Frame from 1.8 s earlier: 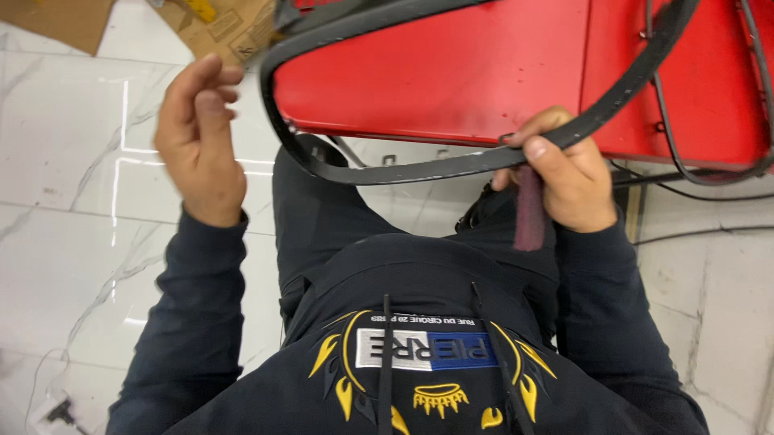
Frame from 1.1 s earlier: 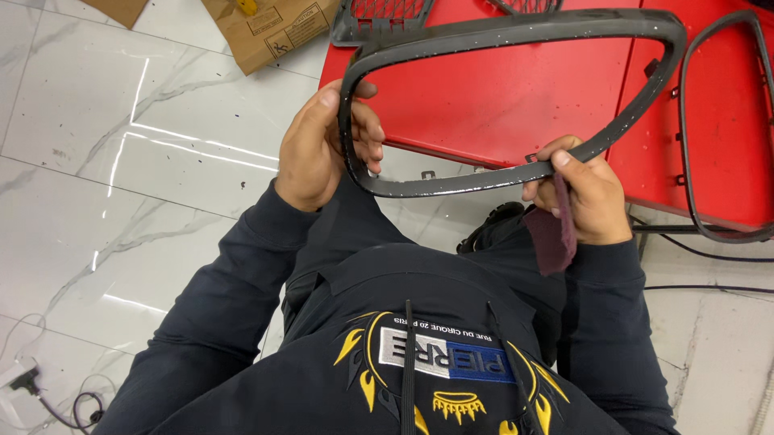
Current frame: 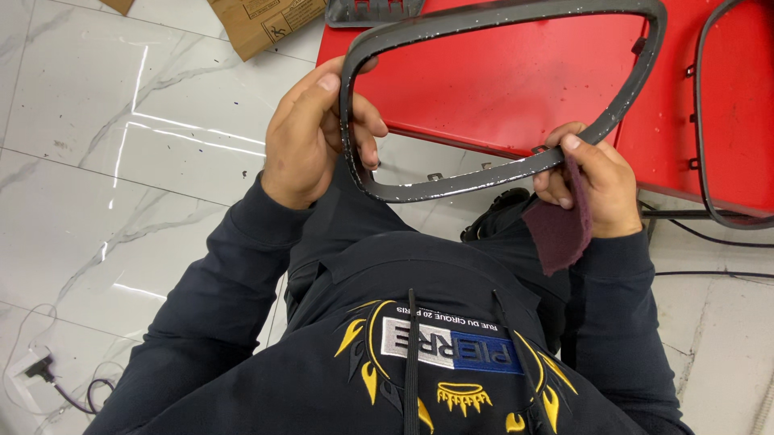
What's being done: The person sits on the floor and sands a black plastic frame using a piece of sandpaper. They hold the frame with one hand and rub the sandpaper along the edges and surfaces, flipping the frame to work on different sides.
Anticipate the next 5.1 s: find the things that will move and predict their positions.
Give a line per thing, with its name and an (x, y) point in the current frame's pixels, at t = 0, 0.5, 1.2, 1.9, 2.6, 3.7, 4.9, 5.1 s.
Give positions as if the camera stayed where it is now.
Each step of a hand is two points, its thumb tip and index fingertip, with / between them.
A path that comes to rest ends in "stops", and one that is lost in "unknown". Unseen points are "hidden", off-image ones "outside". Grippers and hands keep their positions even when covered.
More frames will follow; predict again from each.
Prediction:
black plastic grille frame: (498, 97) (494, 107) (484, 105) (467, 132) (475, 159) (485, 150) (478, 150) (480, 146)
maroon sanding pad: (561, 225) (560, 226) (558, 222) (542, 221) (535, 74) (468, 94) (498, 88) (541, 87)
left hand: (329, 79)/(373, 72) (341, 103)/(371, 56) (353, 95)/(371, 60) (368, 123)/(374, 104) (389, 150)/(396, 142) (390, 145)/(399, 156) (393, 157)/(397, 154) (396, 159)/(401, 152)
right hand: (568, 139)/(546, 145) (564, 141)/(545, 137) (565, 140)/(545, 143) (610, 156)/(589, 159) (502, 108)/(502, 81) (442, 142)/(449, 103) (471, 135)/(471, 96) (511, 118)/(488, 86)

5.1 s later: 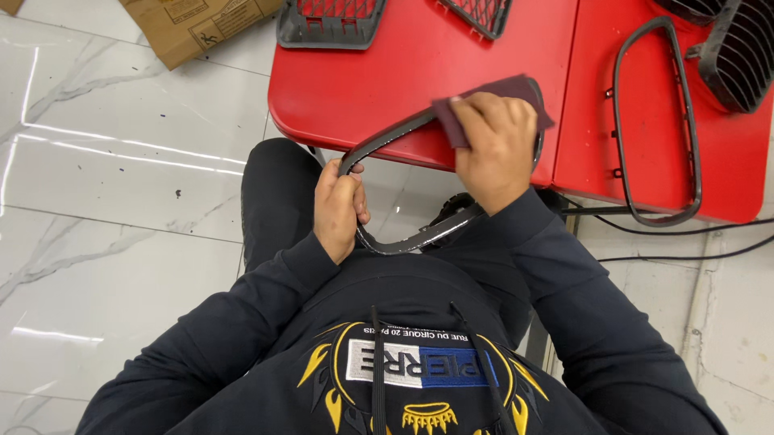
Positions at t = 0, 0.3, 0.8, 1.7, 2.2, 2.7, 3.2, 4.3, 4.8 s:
black plastic grille frame: (439, 163) (444, 167) (444, 171) (446, 171) (446, 168) (449, 173) (453, 174) stops
maroon sanding pad: (493, 109) (489, 124) (502, 119) (480, 139) (429, 139) (480, 117) (529, 118) (537, 98) (541, 100)
left hand: (358, 178)/(362, 171) (359, 180)/(364, 172) (358, 180)/(364, 173) (363, 184)/(367, 174) (363, 185)/(364, 173) (365, 186)/(368, 175) (368, 186)/(372, 174) (366, 181)/(373, 168) (328, 157)/(373, 162)
right hand: (468, 137)/(445, 107) (452, 140)/(436, 112) (451, 128)/(444, 106) (446, 153)/(435, 111) (406, 169)/(377, 142) (442, 158)/(413, 134) (463, 138)/(464, 106) (478, 135)/(466, 100) (471, 134)/(463, 108)

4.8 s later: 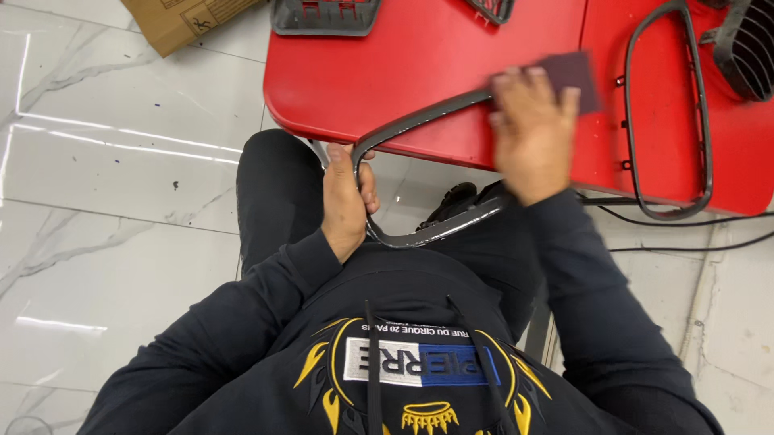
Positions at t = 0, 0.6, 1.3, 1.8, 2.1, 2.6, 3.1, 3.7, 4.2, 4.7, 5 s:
maroon sanding pad: (550, 86) (525, 98) (459, 104) (422, 114) (418, 116) (433, 110) (491, 93) (581, 90) (488, 99) (536, 87) (438, 114)
left hand: (328, 148)/(374, 152) (323, 152)/(377, 156) (322, 152)/(375, 155) (335, 150)/(376, 157) (340, 148)/(381, 159) (338, 142)/(378, 166) (339, 137)/(373, 180) (339, 138)/(374, 172) (306, 152)/(367, 157) (317, 149)/(375, 158) (323, 147)/(373, 157)
right hand: (476, 122)/(468, 95) (466, 125)/(465, 94) (395, 156)/(380, 126) (379, 172)/(368, 138) (376, 178)/(367, 143) (398, 171)/(379, 140) (443, 143)/(430, 106) (519, 97)/(528, 65) (444, 130)/(445, 91) (475, 128)/(462, 95) (398, 147)/(389, 120)

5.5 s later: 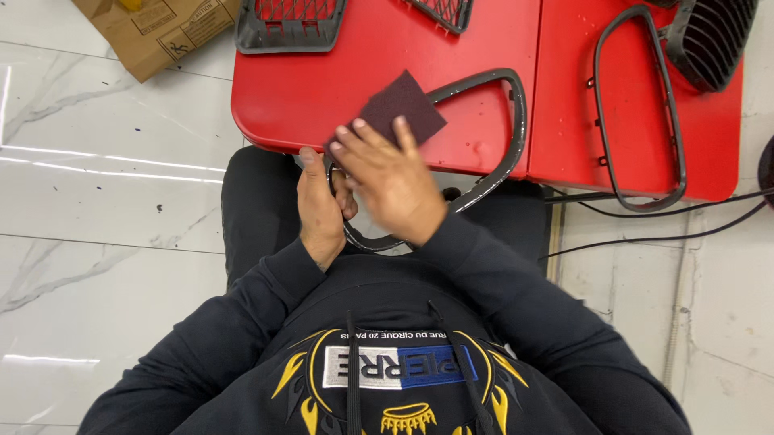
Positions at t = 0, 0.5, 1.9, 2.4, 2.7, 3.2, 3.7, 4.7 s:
black plastic grille frame: (426, 158) (427, 158) (427, 158) (429, 156) (419, 156) (422, 156) (419, 157) (432, 194)
maroon sanding pad: (392, 120) (394, 113) (512, 84) (520, 84) (414, 111) (382, 116) (443, 97) (512, 134)
left hand: (301, 149)/(347, 159) (302, 147)/(346, 163) (297, 146)/(341, 169) (301, 145)/(337, 165) (299, 146)/(336, 166) (300, 147)/(337, 161) (293, 147)/(335, 161) (350, 243)/(358, 240)
right hand: (352, 172)/(345, 137) (358, 165)/(348, 129) (460, 121)/(451, 86) (465, 110)/(456, 76) (380, 149)/(370, 116) (348, 155)/(334, 129) (402, 124)/(401, 93) (478, 158)/(476, 132)

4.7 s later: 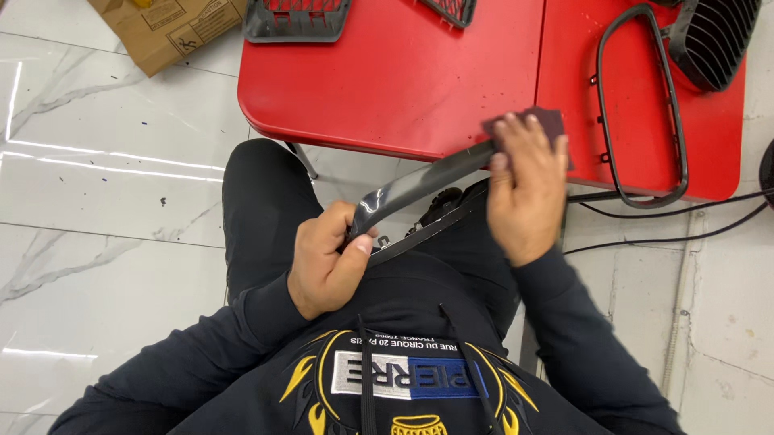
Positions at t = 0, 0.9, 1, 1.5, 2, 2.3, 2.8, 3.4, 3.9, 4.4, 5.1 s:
black plastic grille frame: (445, 191) (415, 204) (411, 203) (411, 204) (417, 194) (421, 196) (414, 192) (418, 181) (433, 176) (415, 182) (413, 195)
maroon sanding pad: (527, 133) (497, 132) (479, 139) (493, 132) (518, 118) (532, 118) (520, 108) (584, 94) (518, 95) (495, 92) (484, 114)
left hand: (362, 239)/(369, 236) (346, 273)/(347, 238) (340, 272)/(343, 243) (338, 273)/(337, 249) (340, 273)/(340, 247) (346, 278)/(345, 248) (342, 277)/(337, 248) (337, 276)/(336, 250) (368, 261)/(384, 243) (355, 259)/(375, 246) (354, 268)/(360, 231)
right hand: (492, 156)/(489, 130) (467, 165)/(468, 131) (448, 185)/(444, 148) (472, 161)/(465, 129) (498, 144)/(492, 115) (506, 136)/(500, 108) (484, 164)/(470, 141) (607, 92)/(605, 61) (531, 83)/(521, 58) (461, 126)/(457, 96) (449, 155)/(441, 126)

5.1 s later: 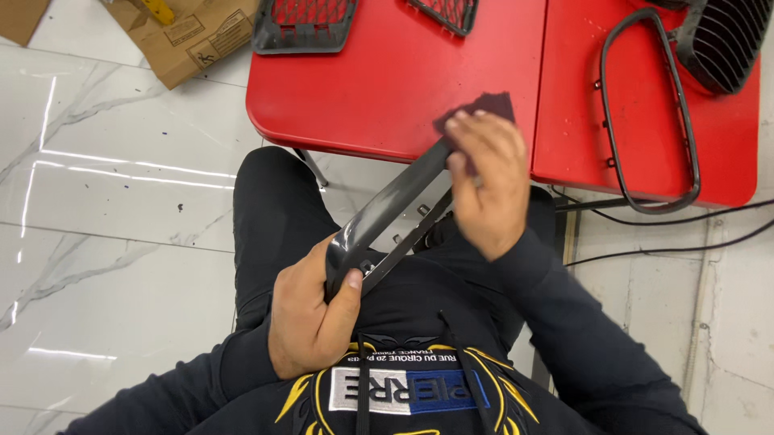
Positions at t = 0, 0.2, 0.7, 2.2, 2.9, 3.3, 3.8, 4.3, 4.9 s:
black plastic grille frame: (409, 203) (407, 206) (388, 206) (395, 200) (397, 200) (396, 195) (395, 196) (406, 203) (401, 210)
maroon sanding pad: (479, 123) (458, 128) (454, 117) (453, 123) (415, 147) (380, 171) (368, 170) (390, 163) (391, 151)
left hand: (350, 274)/(358, 238) (354, 280)/(362, 249) (339, 277)/(348, 256) (336, 261)/(347, 255) (339, 262)/(350, 246) (329, 259)/(344, 239) (330, 257)/(342, 243) (341, 252)/(360, 235) (344, 252)/(354, 236)
right hand: (445, 164)/(437, 135) (427, 205)/(410, 168) (411, 188)/(397, 155) (438, 165)/(433, 132) (376, 241)/(362, 207) (361, 244)/(346, 198) (351, 238)/(328, 202) (368, 252)/(347, 202) (368, 229)/(348, 209)

